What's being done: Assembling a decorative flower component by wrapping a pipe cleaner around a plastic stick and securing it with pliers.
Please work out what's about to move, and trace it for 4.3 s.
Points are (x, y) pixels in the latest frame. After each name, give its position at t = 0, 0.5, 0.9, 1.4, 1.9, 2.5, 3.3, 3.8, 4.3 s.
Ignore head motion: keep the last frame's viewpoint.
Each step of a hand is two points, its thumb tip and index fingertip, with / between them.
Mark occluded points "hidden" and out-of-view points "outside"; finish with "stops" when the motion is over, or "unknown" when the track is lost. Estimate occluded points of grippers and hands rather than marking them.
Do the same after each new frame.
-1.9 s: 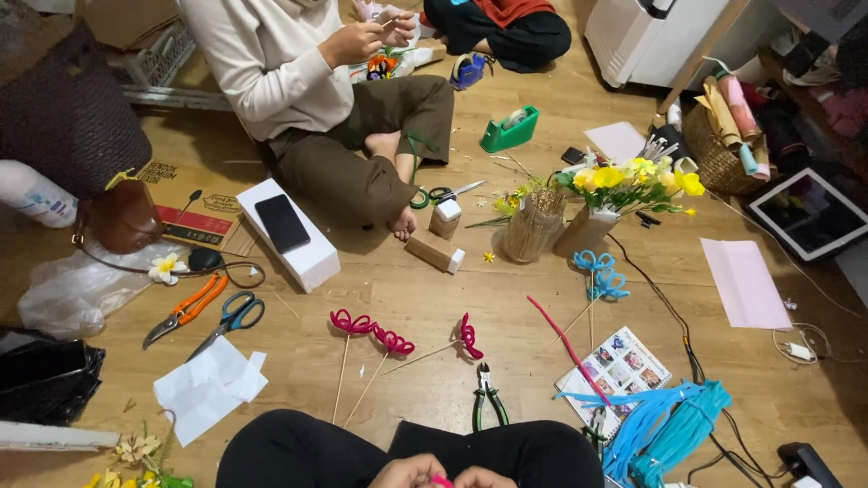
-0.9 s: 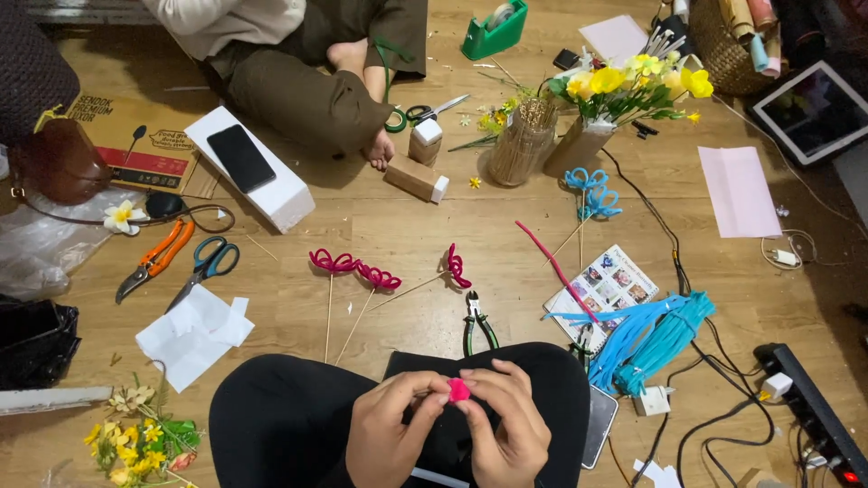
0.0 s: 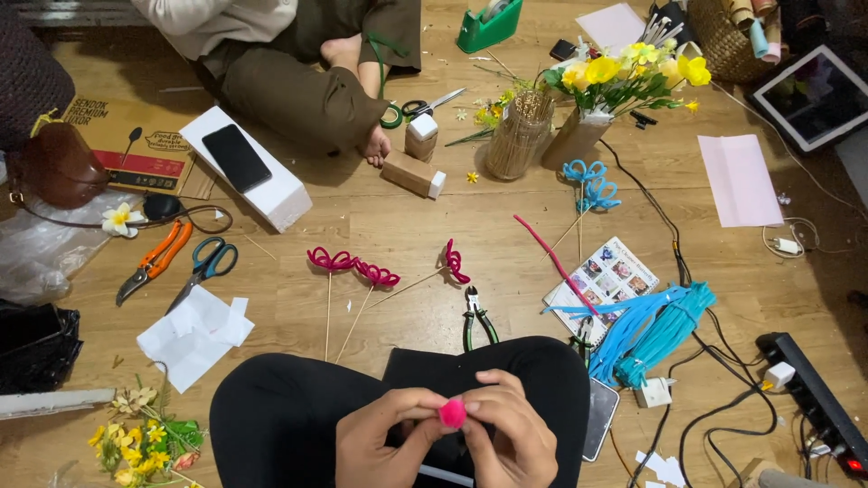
bright pink pipe cleaner flower: (453, 412) (453, 419) (447, 427) (439, 436) (450, 428) (452, 439) (430, 422) (435, 406) (429, 395)
left hand: (462, 415)/(449, 406) (449, 422)/(439, 421) (450, 430)/(437, 429) (443, 424)/(437, 439) (450, 441)/(451, 450) (450, 436)/(435, 429) (445, 438)/(442, 410) (444, 410)/(440, 393) (432, 403)/(433, 384)
right hand: (463, 416)/(468, 405) (447, 431)/(461, 428) (446, 440)/(447, 427) (453, 444)/(454, 435) (465, 440)/(456, 431) (454, 438)/(454, 427) (449, 444)/(442, 432) (447, 402)/(441, 407) (446, 414)/(442, 400)

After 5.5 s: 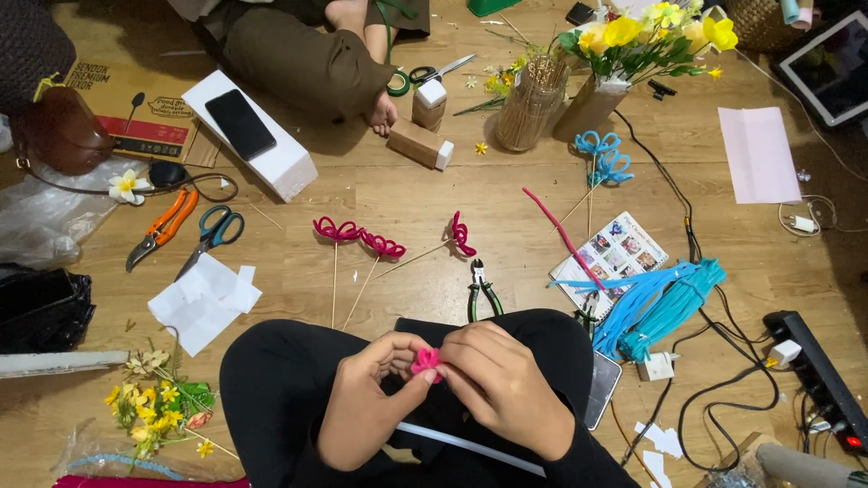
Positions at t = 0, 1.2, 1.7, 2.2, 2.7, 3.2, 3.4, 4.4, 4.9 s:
bright pink pipe cleaner flower: (426, 362) (434, 354) (431, 349) (435, 353) (433, 345) (444, 333) (392, 326) (412, 346) (411, 336)
left hand: (435, 371)/(435, 355) (435, 366)/(434, 333) (433, 356)/(418, 340) (434, 358)/(438, 343) (435, 342)/(430, 343) (438, 340)/(432, 341) (389, 328)/(385, 332) (429, 353)/(420, 336) (414, 347)/(412, 329)
right hand: (438, 367)/(438, 360) (444, 354)/(443, 370) (434, 366)/(430, 362) (440, 363)/(447, 354) (436, 346)/(435, 353) (452, 339)/(452, 341) (448, 293)/(434, 230) (427, 353)/(421, 347) (425, 328)/(421, 341)

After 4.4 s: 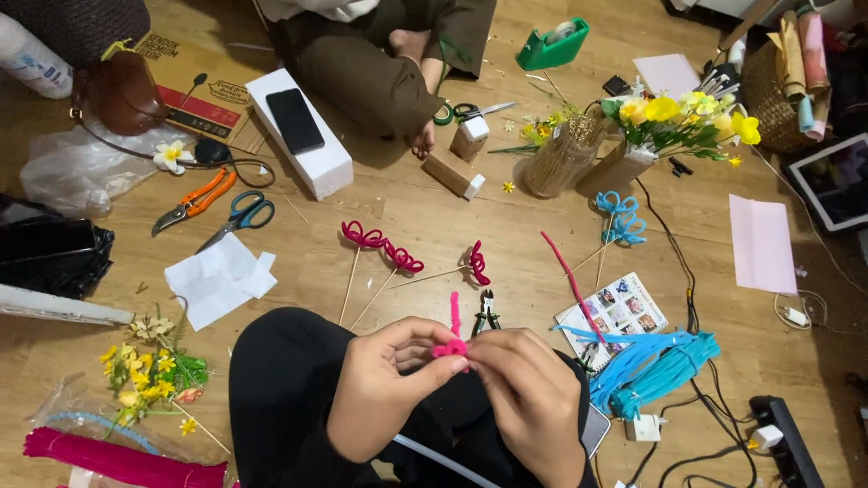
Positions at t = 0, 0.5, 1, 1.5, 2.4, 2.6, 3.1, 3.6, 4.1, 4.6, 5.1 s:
bright pink pipe cleaner flower: (453, 351) (448, 343) (447, 334) (447, 347) (452, 359) (445, 363) (453, 345) (456, 332) stops
left hand: (464, 362)/(457, 345) (449, 354)/(450, 337) (444, 344)/(443, 327) (443, 344)/(438, 341) (458, 361)/(450, 357) (443, 342)/(443, 355) (453, 339)/(456, 341) (454, 335)/(457, 331) (449, 332)/(454, 319) (448, 332)/(452, 327) (452, 339)/(462, 329)
right hand: (472, 359)/(466, 353) (464, 338)/(456, 350) (462, 343)/(458, 342) (461, 349)/(458, 361) (462, 343)/(459, 360) (453, 345)/(453, 368) (464, 327)/(463, 351) (466, 331)/(464, 342) (463, 331)/(454, 339) stops

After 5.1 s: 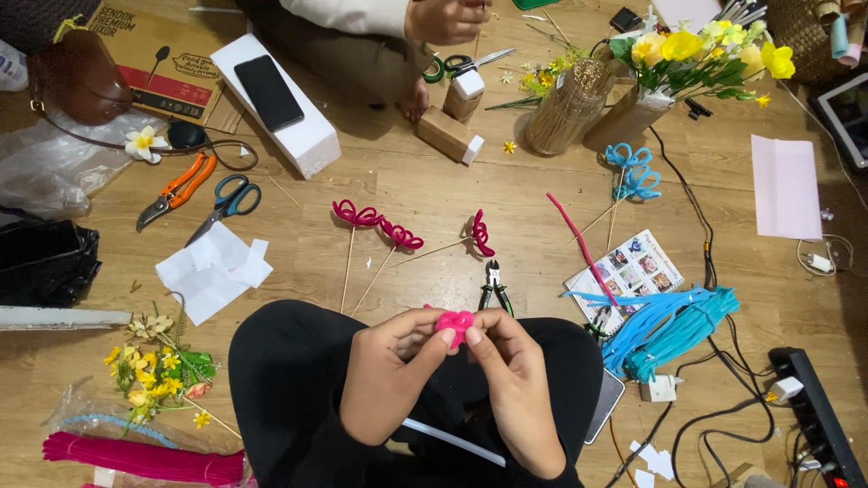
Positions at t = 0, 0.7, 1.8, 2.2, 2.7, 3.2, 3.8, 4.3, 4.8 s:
bright pink pipe cleaner flower: (454, 327) (462, 348) (464, 356) (462, 365) (463, 378) (468, 364) (468, 390) (469, 372) (464, 371)
left hand: (454, 333)/(464, 321) (468, 352)/(468, 340) (467, 368)/(469, 343) (470, 374)/(475, 355) (471, 382)/(473, 369) (473, 376)/(479, 350) (472, 395)/(470, 394) (479, 385)/(479, 372) (472, 381)/(474, 363)
right hand: (467, 327)/(460, 336) (474, 360)/(473, 348) (496, 373)/(499, 356) (478, 379)/(479, 365) (479, 389)/(485, 385) (500, 385)/(499, 365) (487, 403)/(483, 390) (482, 390)/(486, 379) (486, 389)/(474, 371)

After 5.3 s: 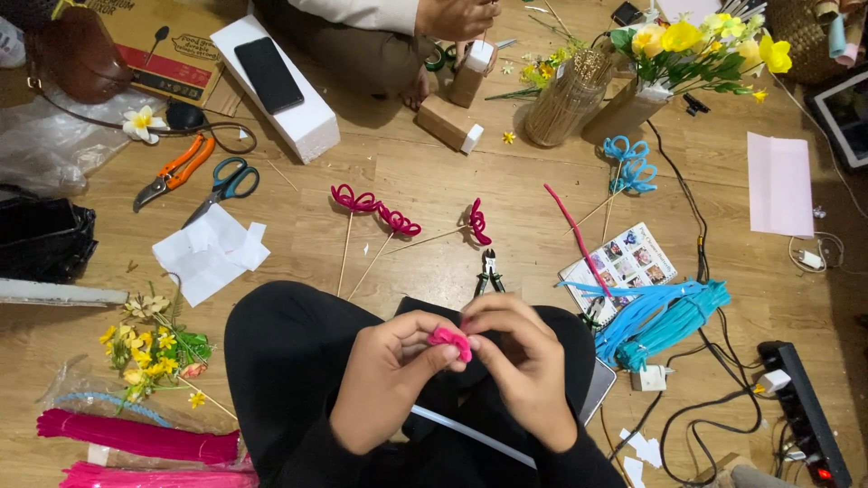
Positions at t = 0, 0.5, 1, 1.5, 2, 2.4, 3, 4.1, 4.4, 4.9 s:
bright pink pipe cleaner flower: (452, 342) (433, 321) (438, 321) (443, 331) (451, 329) (458, 330) (455, 349) (454, 326) stops
left hand: (460, 347)/(463, 340) (430, 324)/(435, 315) (436, 327)/(439, 316) (441, 338)/(445, 328) (454, 329)/(462, 330) (456, 333)/(466, 325) (458, 348)/(464, 349) (458, 334)/(460, 330) (450, 330)/(460, 320) (457, 340)/(465, 320)
right hand: (469, 335)/(462, 336) (449, 327)/(452, 326) (457, 331)/(458, 335) (463, 339)/(463, 331) (468, 337)/(469, 336) (480, 335)/(473, 316) (475, 353)/(472, 348) (473, 327)/(474, 331) (465, 328)/(461, 326) (465, 334)/(464, 325)

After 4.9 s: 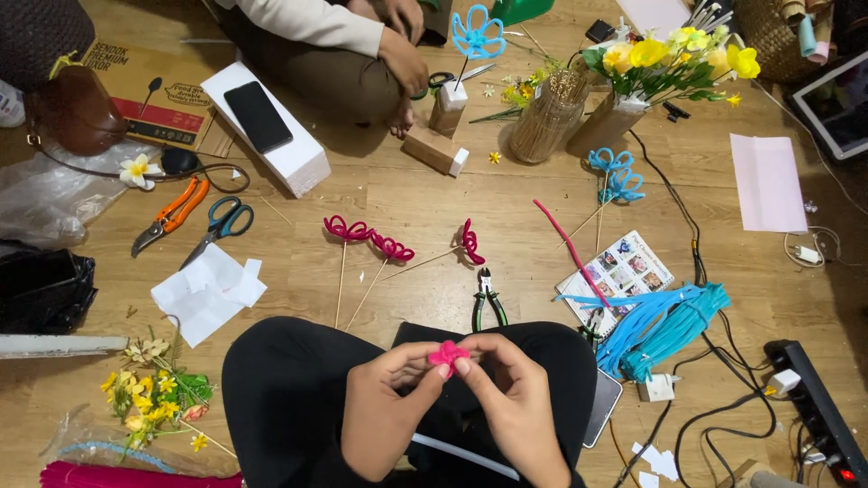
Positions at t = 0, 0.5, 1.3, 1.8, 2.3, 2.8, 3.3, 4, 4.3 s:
left hand: (448, 367)/(455, 347) (442, 371)/(451, 359) (449, 369)/(453, 360) (440, 360)/(441, 346) (444, 357)/(446, 345) (443, 356)/(441, 345) (454, 365)/(459, 363) (446, 349)/(454, 341) (440, 338)/(440, 338)
right hand: (457, 361)/(455, 352) (452, 361)/(452, 351) (457, 367)/(458, 371) (457, 358)/(456, 362) (463, 352)/(460, 362) (467, 348)/(467, 359) (477, 374)/(473, 374) (455, 352)/(460, 349) (452, 342)/(454, 340)

